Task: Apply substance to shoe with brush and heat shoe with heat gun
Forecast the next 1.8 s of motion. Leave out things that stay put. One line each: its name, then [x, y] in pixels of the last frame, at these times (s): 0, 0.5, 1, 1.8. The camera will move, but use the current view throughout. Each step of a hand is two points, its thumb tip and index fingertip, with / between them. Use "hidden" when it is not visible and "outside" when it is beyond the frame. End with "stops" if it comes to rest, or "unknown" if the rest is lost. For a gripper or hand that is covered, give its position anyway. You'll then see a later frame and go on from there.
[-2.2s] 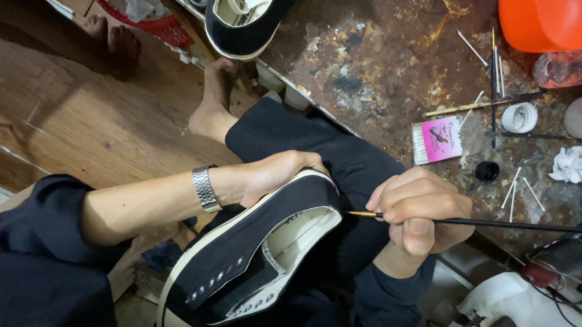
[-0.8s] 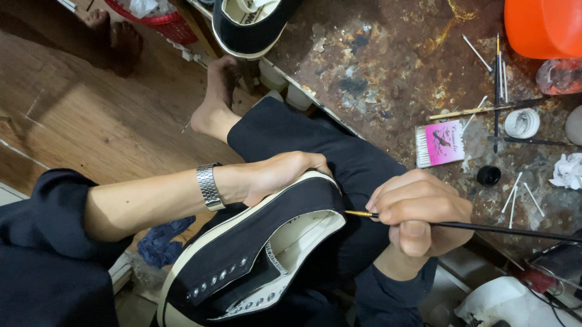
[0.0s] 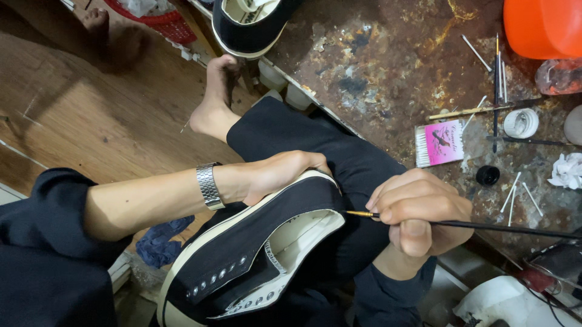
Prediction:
black canvas sneaker without laces: [256, 252] [255, 250] [255, 250] [271, 246]
thin black paintbrush with gold ferrule: [464, 224] [465, 224] [467, 226] [525, 228]
left hand: [327, 173]/[335, 193] [328, 173]/[331, 191] [327, 174]/[336, 194] [345, 184]/[352, 216]
right hand: [411, 220]/[388, 217] [411, 221]/[387, 217] [421, 224]/[395, 222] [520, 218]/[516, 204]

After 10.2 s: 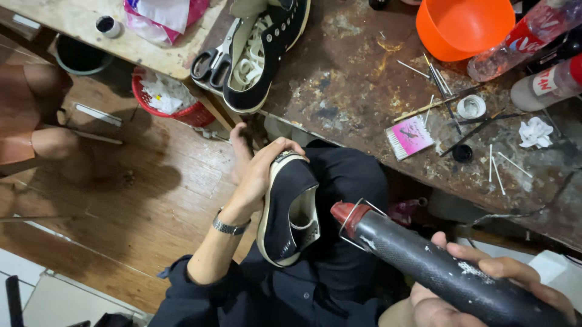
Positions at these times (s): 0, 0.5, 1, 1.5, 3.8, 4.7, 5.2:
black canvas sneaker without laces: [289, 209] [289, 209] [292, 205] [294, 206] [322, 231] [316, 236] [295, 200]
black heat gun with red nozzle: [441, 271] [431, 260] [423, 260] [423, 268] [462, 321] [479, 305] [435, 285]
left hand: [285, 138]/[297, 146] [260, 141]/[256, 125] [252, 139]/[255, 125] [261, 140]/[257, 124] [317, 167]/[350, 172] [322, 167]/[357, 175] [253, 169]/[289, 145]
right hand: [479, 319]/[527, 284] [439, 297]/[494, 272] [426, 300]/[486, 277] [429, 305]/[489, 282] outside outside outside/[523, 301]

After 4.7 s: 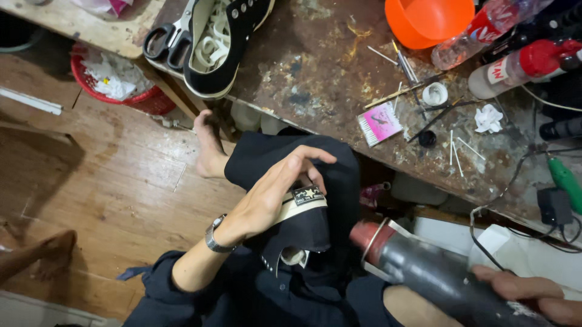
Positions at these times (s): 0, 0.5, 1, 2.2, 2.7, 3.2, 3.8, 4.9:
black canvas sneaker without laces: [293, 227] [270, 190] [258, 190] [276, 195] [274, 207] [284, 210] stops
black heat gun with red nozzle: [446, 280] [405, 264] [393, 254] [415, 263] [425, 264] [435, 275] [427, 274] [424, 272]
left hand: [298, 154]/[333, 162] [222, 158]/[262, 130] [200, 150]/[241, 126] [233, 156]/[270, 136] [271, 148]/[289, 152] [306, 150]/[317, 162] stops
right hand: outside/[540, 301] [502, 310]/[481, 272] [455, 281]/[455, 260] [465, 298]/[482, 265] [475, 306]/[485, 264] [470, 304]/[509, 273] [467, 303]/[482, 265] [485, 310]/[497, 268]

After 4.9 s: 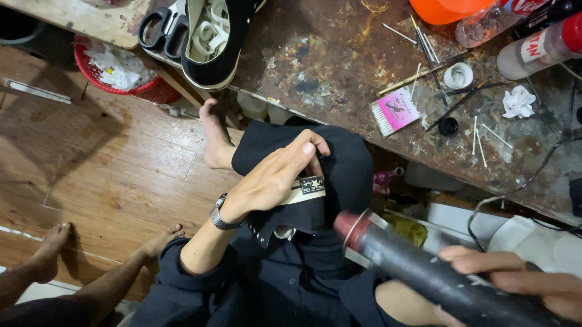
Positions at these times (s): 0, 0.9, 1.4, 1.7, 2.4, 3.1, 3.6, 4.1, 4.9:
black heat gun with red nozzle: [443, 280] [445, 280] [449, 288] [443, 286] [444, 283] [449, 296] [443, 282] [443, 293] [450, 290]
right hand: [512, 325]/[529, 280] [489, 307]/[507, 278] outside/[551, 294] outside/[553, 294] outside/[550, 296] outside/[545, 293] outside/[543, 296] outside/[544, 295] [477, 321]/[548, 288]

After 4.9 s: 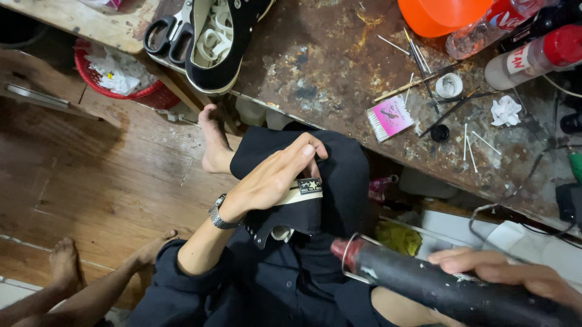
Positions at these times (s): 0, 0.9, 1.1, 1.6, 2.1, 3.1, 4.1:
black canvas sneaker without laces: [287, 213] [287, 214] [285, 211] [288, 211] [274, 213] [280, 212] [287, 206]
black heat gun with red nozzle: [443, 287] [540, 241] outside [577, 174] [531, 176] [556, 173] [556, 173]
left hand: [312, 149]/[323, 161] [322, 155]/[324, 160] [320, 155]/[322, 160] [323, 154]/[324, 161] [318, 152]/[317, 162] [319, 150]/[320, 161] [329, 157]/[329, 157]
right hand: [469, 317]/[533, 283] outside outside outside [543, 140]/[567, 141] [524, 210]/[538, 175] [368, 206]/[365, 208]

